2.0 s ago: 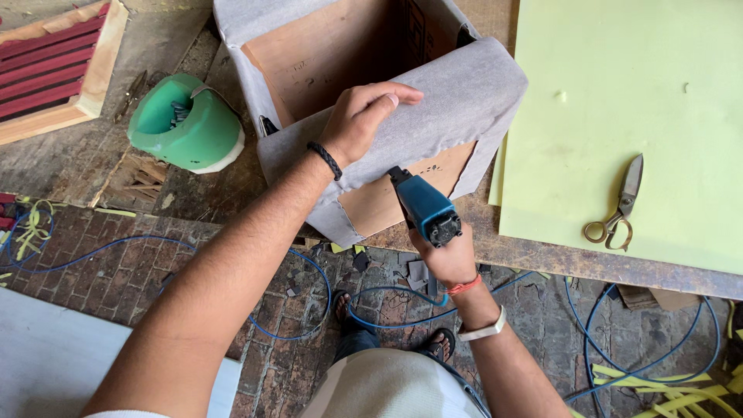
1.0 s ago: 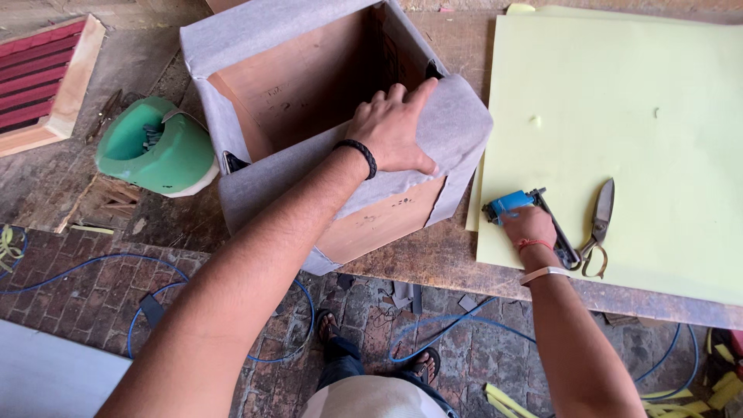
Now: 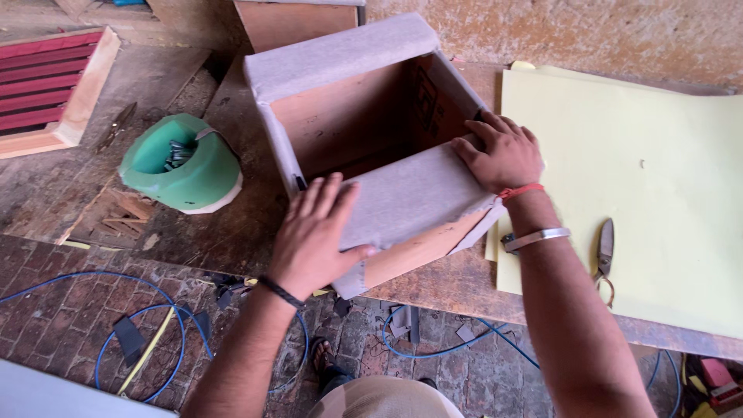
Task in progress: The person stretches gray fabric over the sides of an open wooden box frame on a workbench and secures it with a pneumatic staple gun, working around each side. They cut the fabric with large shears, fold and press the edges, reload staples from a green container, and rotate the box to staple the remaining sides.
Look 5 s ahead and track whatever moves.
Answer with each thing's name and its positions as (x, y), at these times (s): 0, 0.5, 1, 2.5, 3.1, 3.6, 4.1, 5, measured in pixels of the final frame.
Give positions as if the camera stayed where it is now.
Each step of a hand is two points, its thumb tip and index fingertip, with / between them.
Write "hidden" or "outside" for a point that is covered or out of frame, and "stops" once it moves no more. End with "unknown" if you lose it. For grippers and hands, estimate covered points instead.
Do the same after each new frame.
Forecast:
wooden box frame covered in gray fabric: (371, 151) (384, 154) (419, 141) (441, 177) (430, 168) (440, 154) (442, 144) (458, 158)
blue pneumatic staple gun: (561, 273) (561, 273) (561, 273) (561, 273) (561, 273) (542, 270) (532, 265) (378, 166)
left hand: (375, 255)/(352, 182) (329, 237)/(294, 194) (354, 240)/(322, 180) (330, 260)/(301, 223) (316, 158)/(289, 130) (317, 134)/(294, 105) (325, 135)/(304, 99) (316, 137)/(302, 108)
right hand: (458, 142)/(470, 123) (405, 158)/(425, 170) (452, 164)/(463, 187) (566, 105)/(635, 59) (553, 239)/(558, 244) (524, 276)/(556, 260) (513, 270)/(512, 267) (376, 160)/(359, 157)

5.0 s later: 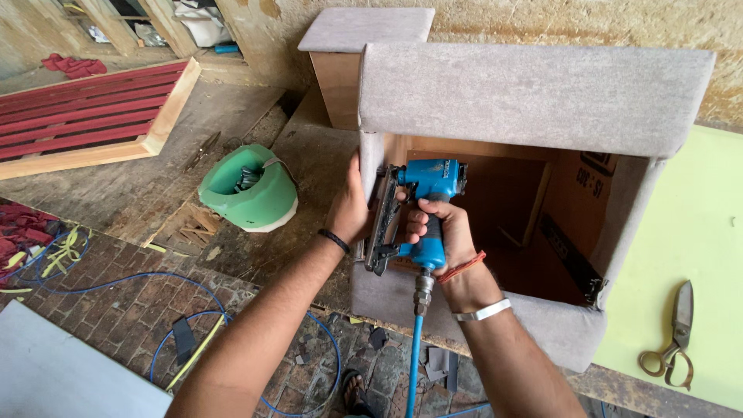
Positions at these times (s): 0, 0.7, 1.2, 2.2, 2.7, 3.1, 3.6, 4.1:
wooden box frame covered in gray fabric: (511, 203) (509, 202) (489, 213) (484, 211) (486, 198) (491, 224) (499, 252) (494, 256)
blue pneumatic staple gun: (420, 211) (450, 258) (571, 265) (586, 273) (670, 346) (620, 306) (622, 334) (622, 334)
left hand: (367, 174)/(357, 145) (378, 223)/(351, 175) (391, 223)/(363, 179) (394, 222)/(371, 179) (383, 215)/(353, 173) (455, 199)/(428, 140) (473, 264)/(464, 229) (474, 332)/(467, 282)
right hand: (421, 202)/(406, 196) (452, 241)/(434, 240) (542, 297)/(601, 252) (559, 299)/(622, 267) (632, 348)/(649, 342) (585, 314)/(605, 293) (666, 291)/(628, 244) (586, 275)/(569, 222)

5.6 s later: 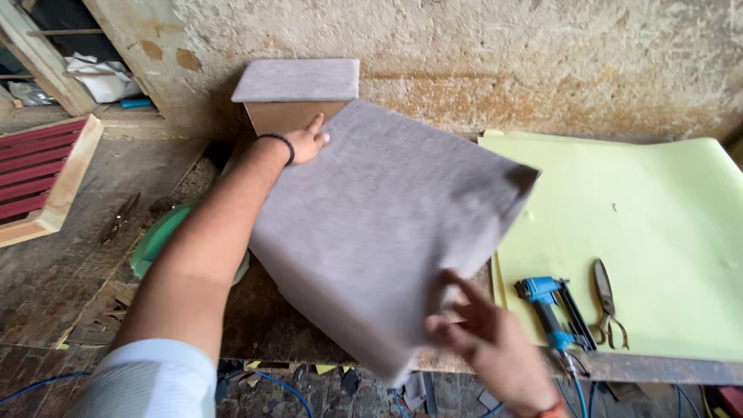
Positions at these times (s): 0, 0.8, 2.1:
wooden box frame covered in gray fabric: (383, 226) (377, 223) (364, 235)
left hand: (324, 137)/(317, 115) (368, 251)/(363, 244) (442, 202)/(447, 168)
right hand: (440, 317)/(450, 273) (428, 211)/(412, 239) (442, 261)/(429, 254)

